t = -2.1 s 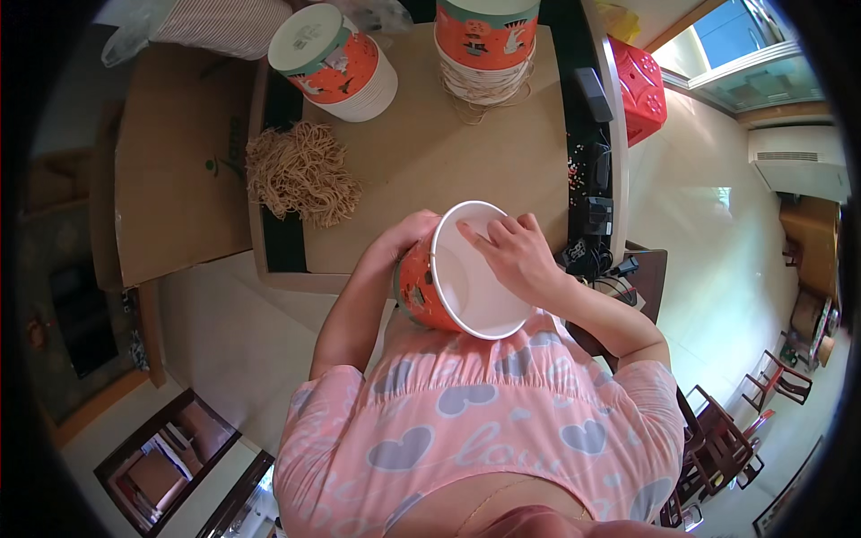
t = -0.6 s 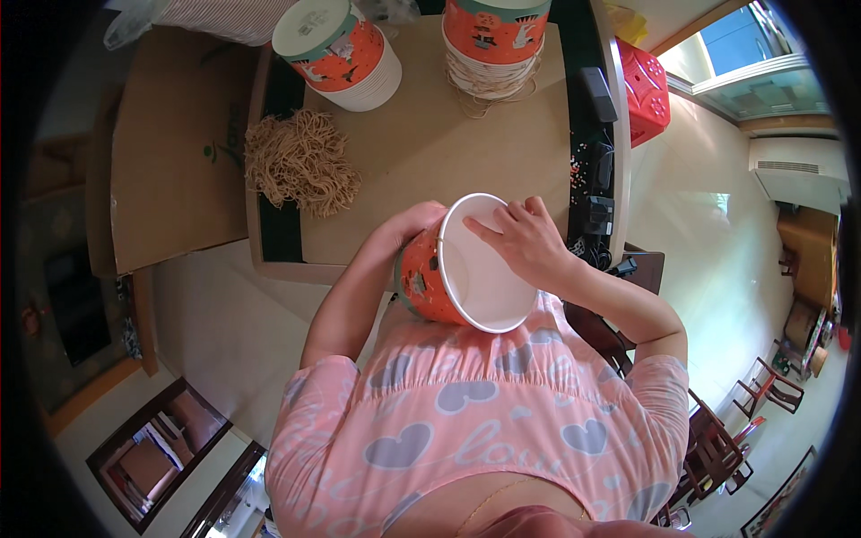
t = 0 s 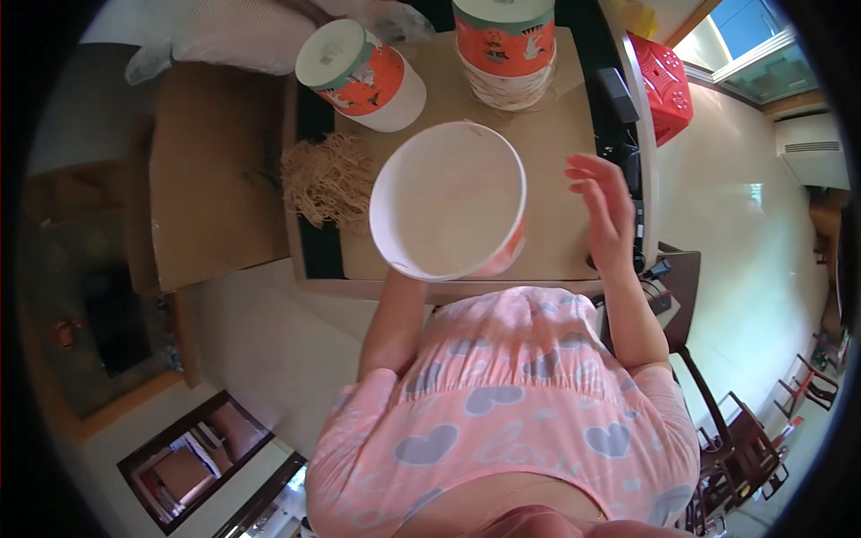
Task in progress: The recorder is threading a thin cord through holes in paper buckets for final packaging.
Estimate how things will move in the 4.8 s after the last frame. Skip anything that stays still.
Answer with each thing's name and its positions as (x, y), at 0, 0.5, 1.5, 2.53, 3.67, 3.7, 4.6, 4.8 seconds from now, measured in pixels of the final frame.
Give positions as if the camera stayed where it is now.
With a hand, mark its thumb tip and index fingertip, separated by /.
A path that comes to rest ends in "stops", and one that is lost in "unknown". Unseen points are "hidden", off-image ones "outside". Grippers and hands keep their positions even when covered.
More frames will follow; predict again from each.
orange paper bucket with cord handle: (451, 204) (448, 192) (449, 189) (453, 188) (446, 183) stops
left hand: (433, 191)/(450, 171) (347, 172)/(402, 138) (318, 172)/(366, 138) (321, 172)/(368, 137) (322, 171)/(366, 135) (324, 171)/(366, 135) (360, 170)/(391, 138) (368, 181)/(398, 150)
right hand: (583, 182)/(577, 162) (464, 281)/(442, 257) (431, 307)/(404, 246) (432, 302)/(405, 249) (436, 305)/(406, 254) (437, 308)/(406, 259) (441, 255)/(416, 210) (433, 265)/(409, 215)

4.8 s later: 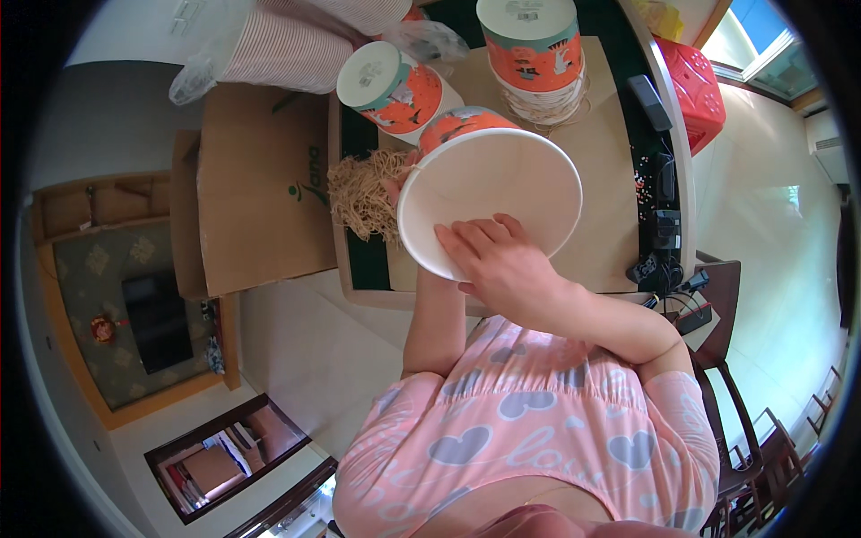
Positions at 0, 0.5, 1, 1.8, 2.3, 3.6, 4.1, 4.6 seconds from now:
orange paper bucket with cord handle: (484, 192) (467, 166) (457, 133) (530, 25) (530, 36) stops
orange paper bucket: (390, 89) (390, 89) (390, 89) (390, 89) (390, 89) (517, 218) (549, 198) (544, 197)
left hand: (410, 198)/(438, 167) (406, 162)/(429, 134) (328, 160)/(364, 123) (553, 69)/(564, 24) (458, 70)/(436, 38) (439, 201)/(446, 196) (392, 218)/(395, 222) (389, 230)/(388, 230)
right hand: (472, 277)/(449, 230) (496, 303)/(478, 285) (555, 248)/(541, 239) (593, 200)/(583, 190) (559, 211)/(549, 196) (569, 202)/(565, 181) (592, 200)/(595, 180) (611, 196)/(618, 172)

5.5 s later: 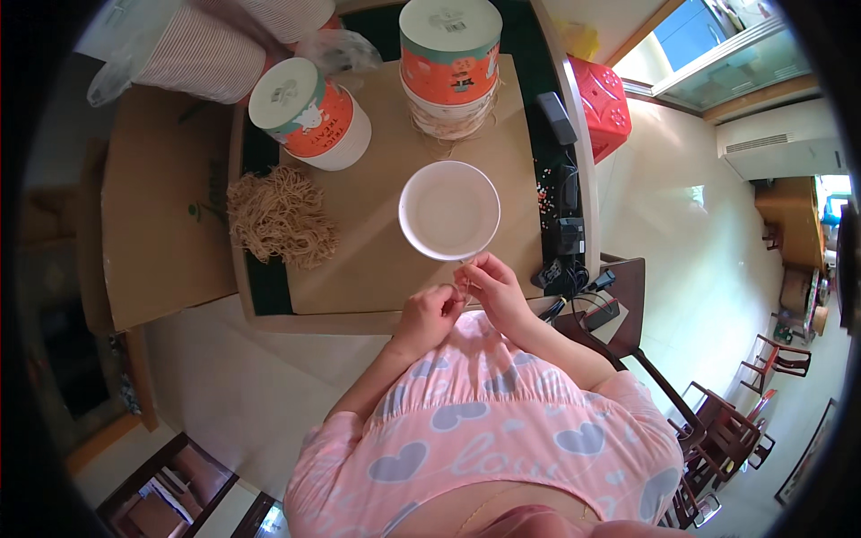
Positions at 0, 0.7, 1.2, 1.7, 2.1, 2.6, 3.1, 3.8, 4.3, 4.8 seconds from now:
orange paper bucket: (449, 211) (449, 211) (449, 211) (449, 211) (449, 211) (449, 211) (467, 204) (431, 203) (438, 203) (438, 216)
thin tan cord: (461, 289) (472, 280) (493, 272) (496, 281) (493, 283) (495, 279) (489, 275) (480, 276) (481, 279) (477, 268)
left hand: (458, 301)/(454, 298) (471, 263)/(465, 276) (484, 243)/(480, 259) (480, 247)/(475, 263) (479, 257)/(477, 267) (460, 245)/(462, 256) (418, 232)/(423, 227) (440, 214)/(437, 198) (446, 217)/(444, 201) (465, 227)/(469, 215)
right hand: (468, 266)/(465, 269) (478, 274)/(481, 272) (498, 259)/(500, 259) (497, 259)/(497, 259) (493, 266)/(492, 266) (491, 261)/(489, 262) (485, 249)/(485, 248) (458, 227)/(466, 221) (462, 227)/(469, 220) (476, 226)/(479, 220)

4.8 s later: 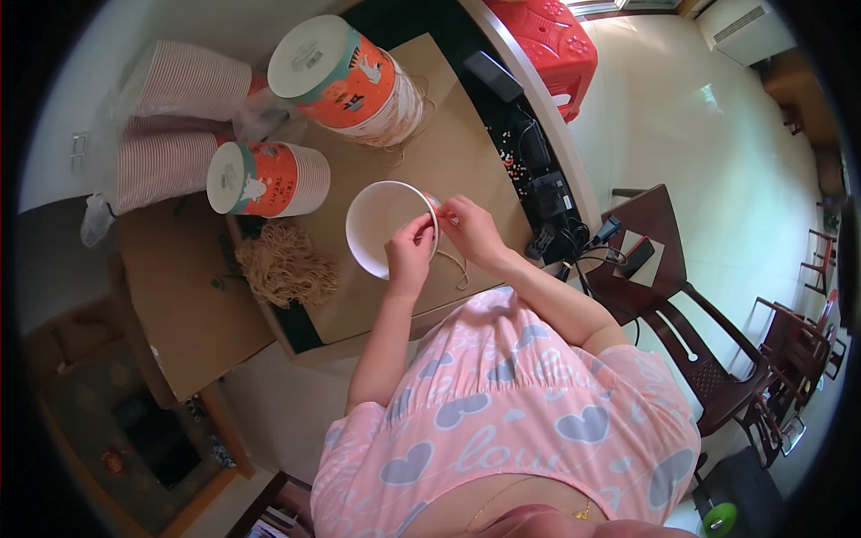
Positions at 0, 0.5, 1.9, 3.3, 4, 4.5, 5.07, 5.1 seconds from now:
orange paper bucket: (394, 229) (378, 242) stops
thin tan cord: (456, 262) (447, 262) (443, 245) (444, 254) (439, 259) (434, 264) (423, 264) (423, 264)
left hand: (430, 227)/(431, 214) (427, 221)/(429, 222) (450, 231)/(447, 226) (436, 225)/(435, 225) (426, 234)/(427, 231) (418, 250)/(419, 246) stops
right hand: (441, 222)/(443, 214) (455, 235)/(455, 230) (444, 218)/(442, 215) (445, 224)/(446, 222) (441, 238)/(437, 223) (434, 248)/(433, 241) (428, 251)/(425, 246) (427, 251)/(425, 246)

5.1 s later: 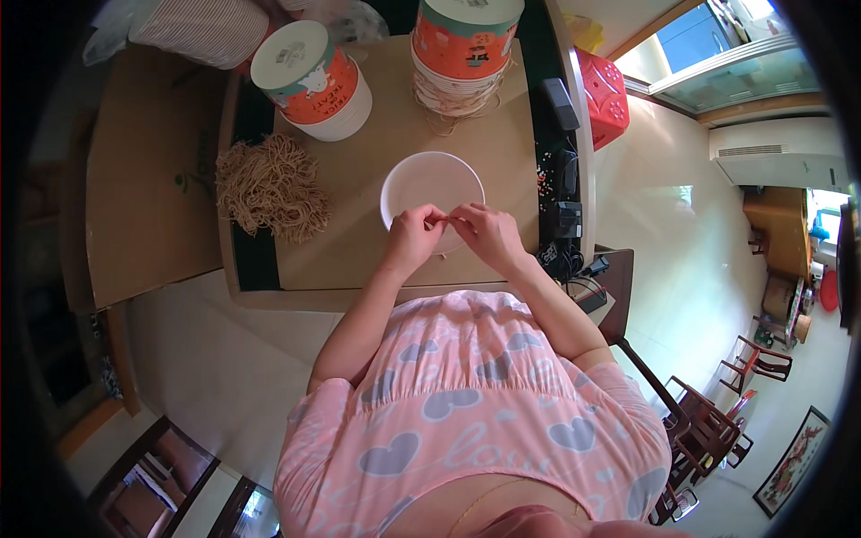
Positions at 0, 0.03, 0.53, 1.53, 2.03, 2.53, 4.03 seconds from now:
thin tan cord: (447, 235) (447, 235) (442, 233) (444, 219) (444, 221) (456, 227) (389, 204)
left hand: (443, 222)/(442, 219) (443, 222)/(442, 219) (440, 221)/(438, 219) (436, 217)/(434, 214) (436, 213)/(434, 211) (451, 228)/(448, 229) (372, 221)/(385, 213)
right hand: (460, 224)/(458, 219) (460, 224)/(458, 218) (454, 224)/(455, 221) (457, 221)/(459, 219) (453, 223)/(457, 221) (466, 229)/(467, 224) (450, 156)/(441, 152)

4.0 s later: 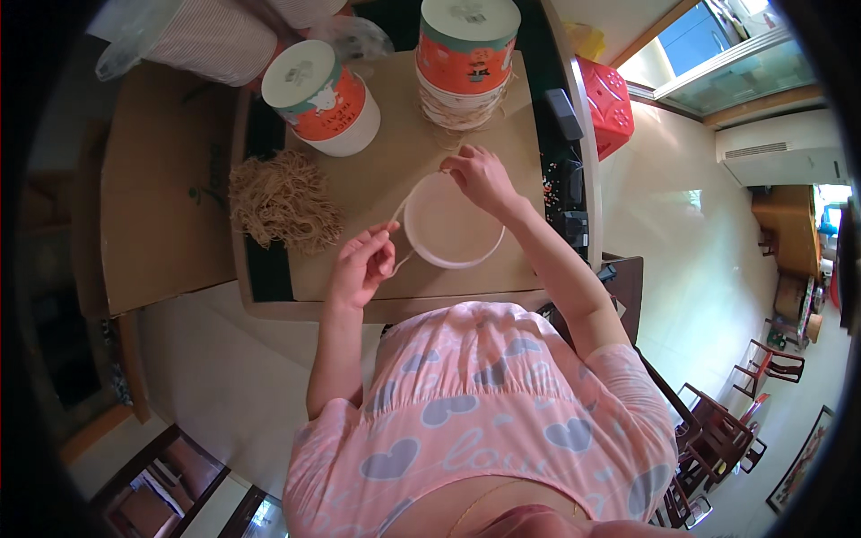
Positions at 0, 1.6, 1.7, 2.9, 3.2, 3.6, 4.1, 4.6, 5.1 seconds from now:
orange paper bucket: (455, 219) (460, 205) (460, 205) (460, 205) (460, 205) (460, 205) (445, 202) stops
thin tan cord: (397, 218) (475, 275) (474, 276) (479, 270) (476, 267) (487, 269) (480, 251) (470, 230) (475, 231)
left hand: (380, 235)/(393, 227) (474, 274)/(471, 268) (480, 276)/(476, 269) (474, 266)/(470, 269) (473, 264)/(467, 267) (479, 244)/(478, 242) (467, 247)/(472, 235) (464, 228)/(465, 214) (469, 231)/(469, 217)
right hand: (455, 170)/(446, 166) (501, 248)/(492, 224) (500, 249)/(490, 225) (482, 271)/(482, 270) (480, 269)/(480, 269) (498, 260)/(497, 263) (487, 247)/(485, 246) (475, 241)/(477, 235) (479, 234)/(485, 228)

